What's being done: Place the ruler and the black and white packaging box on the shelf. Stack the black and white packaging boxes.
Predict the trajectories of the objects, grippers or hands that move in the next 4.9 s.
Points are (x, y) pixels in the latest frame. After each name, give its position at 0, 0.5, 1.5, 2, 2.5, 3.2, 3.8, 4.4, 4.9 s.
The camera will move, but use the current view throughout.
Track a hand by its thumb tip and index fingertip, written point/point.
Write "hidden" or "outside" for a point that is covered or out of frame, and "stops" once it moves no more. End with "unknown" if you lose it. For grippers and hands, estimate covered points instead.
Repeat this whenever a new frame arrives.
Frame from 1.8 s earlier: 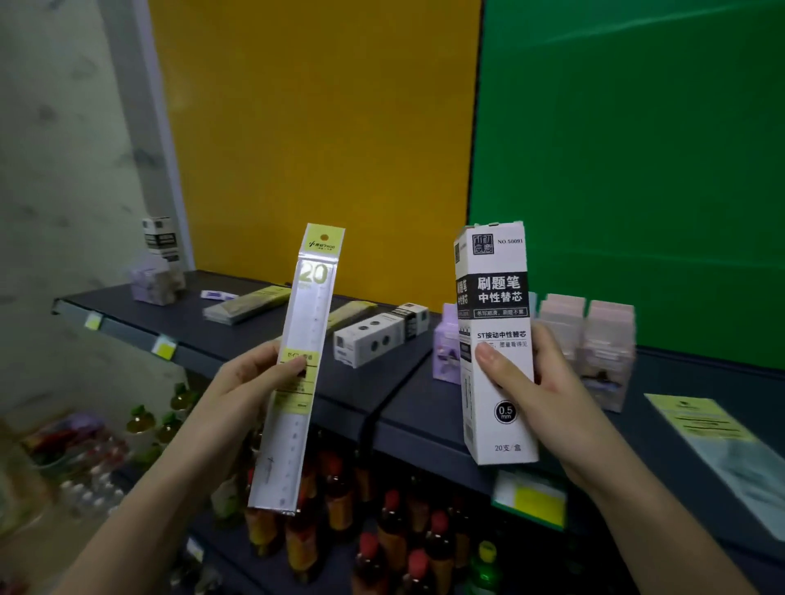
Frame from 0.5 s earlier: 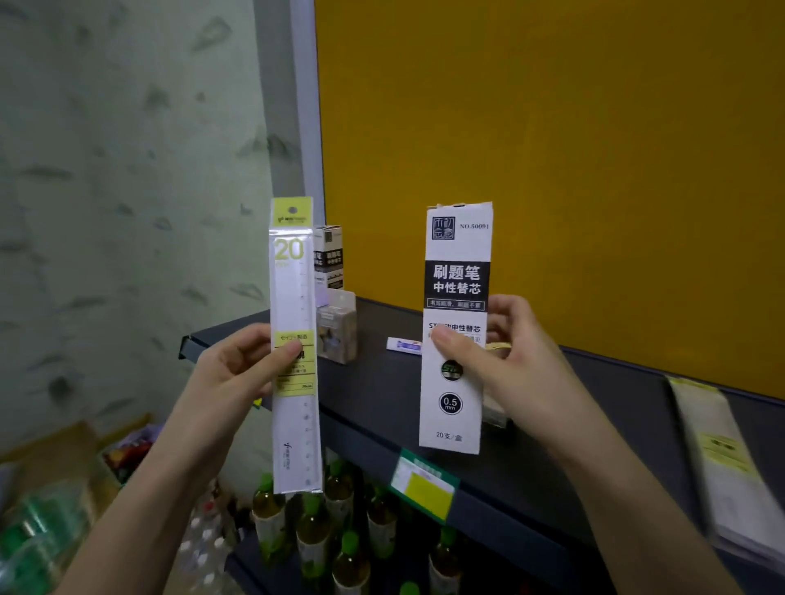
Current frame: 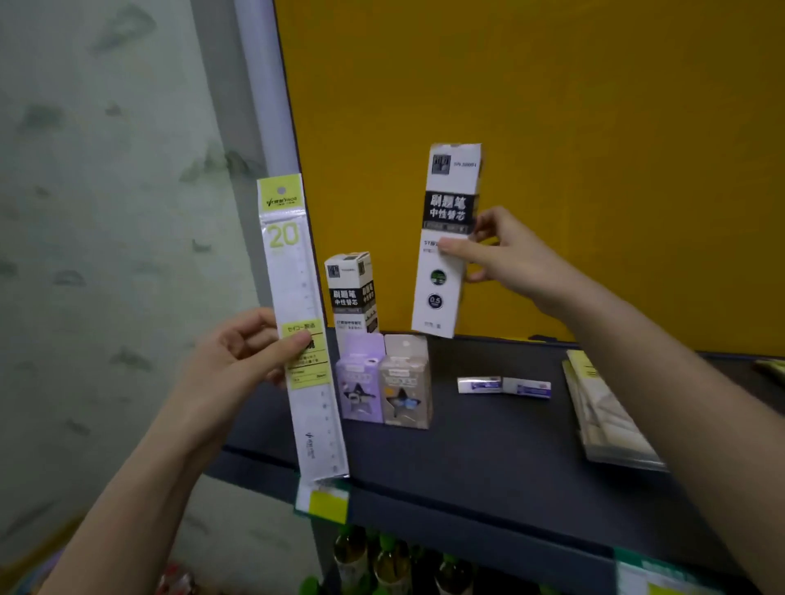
clear ruler in yellow-labelled sleeve: (303, 331) (338, 353) outside outside outside outside stops
black and white pen refill box: (445, 240) (393, 301) (384, 312) stops
small eraser in blue and white sleeve: (480, 385) (480, 385) (480, 385) (480, 385) (480, 385) (502, 376) (523, 367) (535, 368) outside
small eraser in blue and white sleeve: (527, 388) (527, 388) (527, 388) (527, 388) (527, 388) (527, 388) (527, 388) (538, 377) outside
left hand: (308, 336)/(312, 329) (326, 346)/(336, 337) outside outside outside (517, 360)/(514, 354) (534, 367)/(518, 362) (540, 371)/(525, 375) outside
right hand: (438, 239)/(457, 223) (387, 318)/(401, 294) outside outside outside outside outside outside outside

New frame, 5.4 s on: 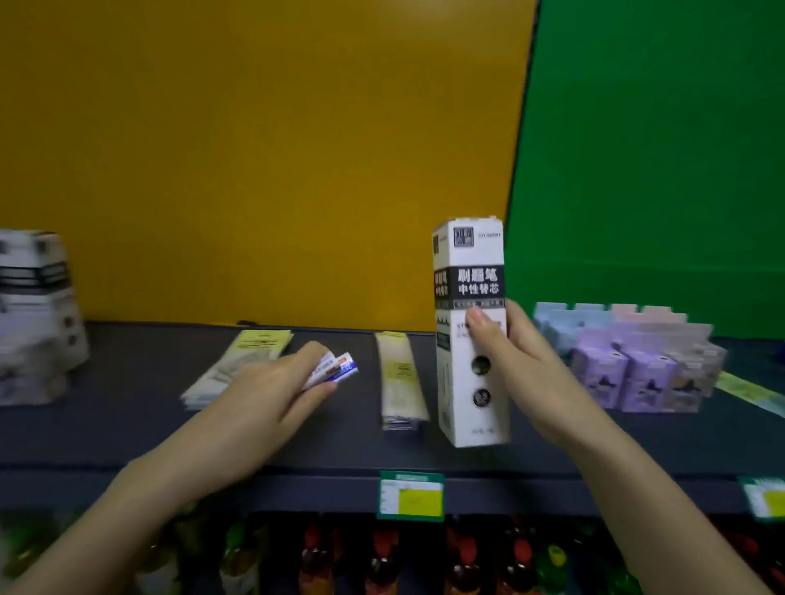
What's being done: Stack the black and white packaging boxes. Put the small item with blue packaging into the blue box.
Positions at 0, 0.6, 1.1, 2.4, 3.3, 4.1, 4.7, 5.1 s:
black and white pen refill box: (472, 331) (93, 291) (70, 300) hidden hidden hidden hidden hidden
small eraser in blue and white sleeve: (326, 366) outside outside outside outside outside outside outside
small eraser in blue and white sleeve: (341, 371) outside outside outside outside outside outside outside
left hand: (344, 384)/(328, 386) outside outside outside outside outside outside outside
right hand: (471, 310)/(453, 296) (71, 284)/(111, 267) (45, 297)/(94, 276) outside outside outside outside outside

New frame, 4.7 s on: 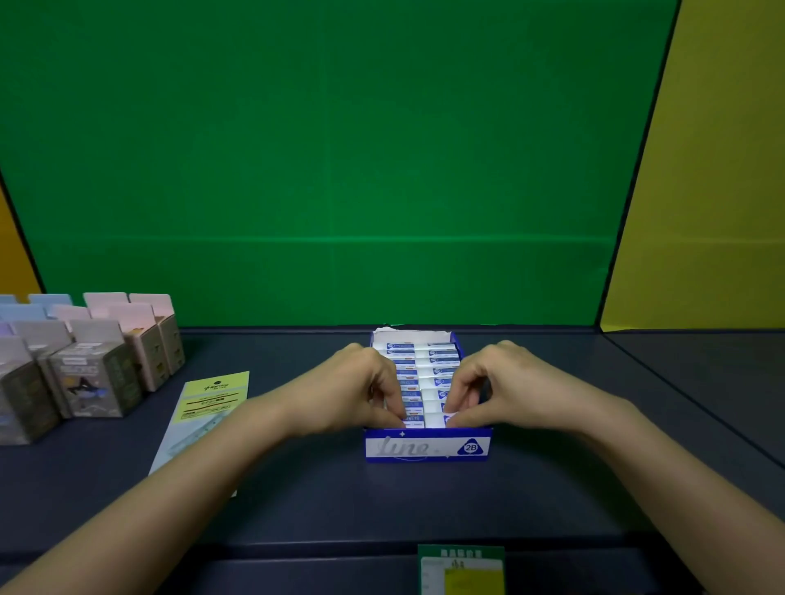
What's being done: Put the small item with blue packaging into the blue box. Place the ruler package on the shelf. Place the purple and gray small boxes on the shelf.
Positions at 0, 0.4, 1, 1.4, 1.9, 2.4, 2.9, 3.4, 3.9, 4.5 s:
set square pack with yellow header: (200, 421) (200, 421) (200, 421) (196, 437) (142, 356) outside outside outside outside outside
left hand: (405, 421)/(403, 417) (379, 380)/(378, 379) (37, 461)/(76, 451) outside outside outside outside outside outside outside
right hand: (445, 427)/(448, 415) (441, 388)/(439, 386) (156, 437)/(243, 419) (138, 455)/(202, 435) (98, 347)/(123, 334) outside outside outside outside outside

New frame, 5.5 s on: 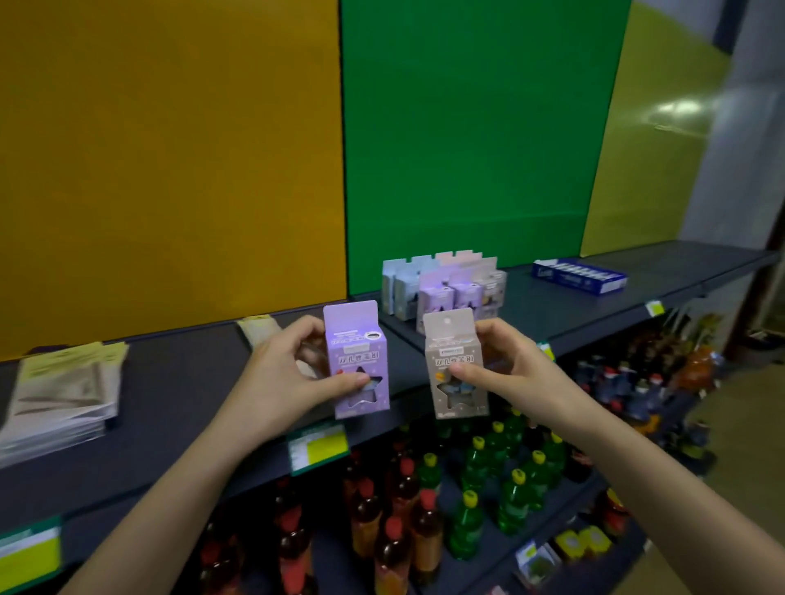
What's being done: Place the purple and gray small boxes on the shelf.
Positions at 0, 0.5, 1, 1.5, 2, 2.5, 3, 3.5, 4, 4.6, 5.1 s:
small purple box with star window: (357, 362) (479, 310) (484, 276) (450, 242) (441, 231) (433, 252) (438, 265) (437, 274) hidden hidden (453, 266)
small gray box with star window: (455, 366) (538, 316) (527, 286) (510, 292) (519, 283) (513, 286) (511, 288) stops
left hand: (371, 383)/(350, 347) (491, 322)/(475, 290) (498, 283)/(478, 262) (471, 250)/(439, 229) (462, 230)/(425, 219) (439, 252)/(421, 244) (445, 267)/(424, 265) (441, 272)/(430, 283) (477, 268)/(460, 259) (469, 271)/(460, 268) (475, 276)/(443, 265)
right hand: (450, 364)/(452, 339) (546, 312)/(536, 296) (539, 281)/(531, 266) (521, 289)/(517, 271) (549, 274)/(518, 266) (527, 282)/(518, 270) (525, 287)/(516, 272) stops

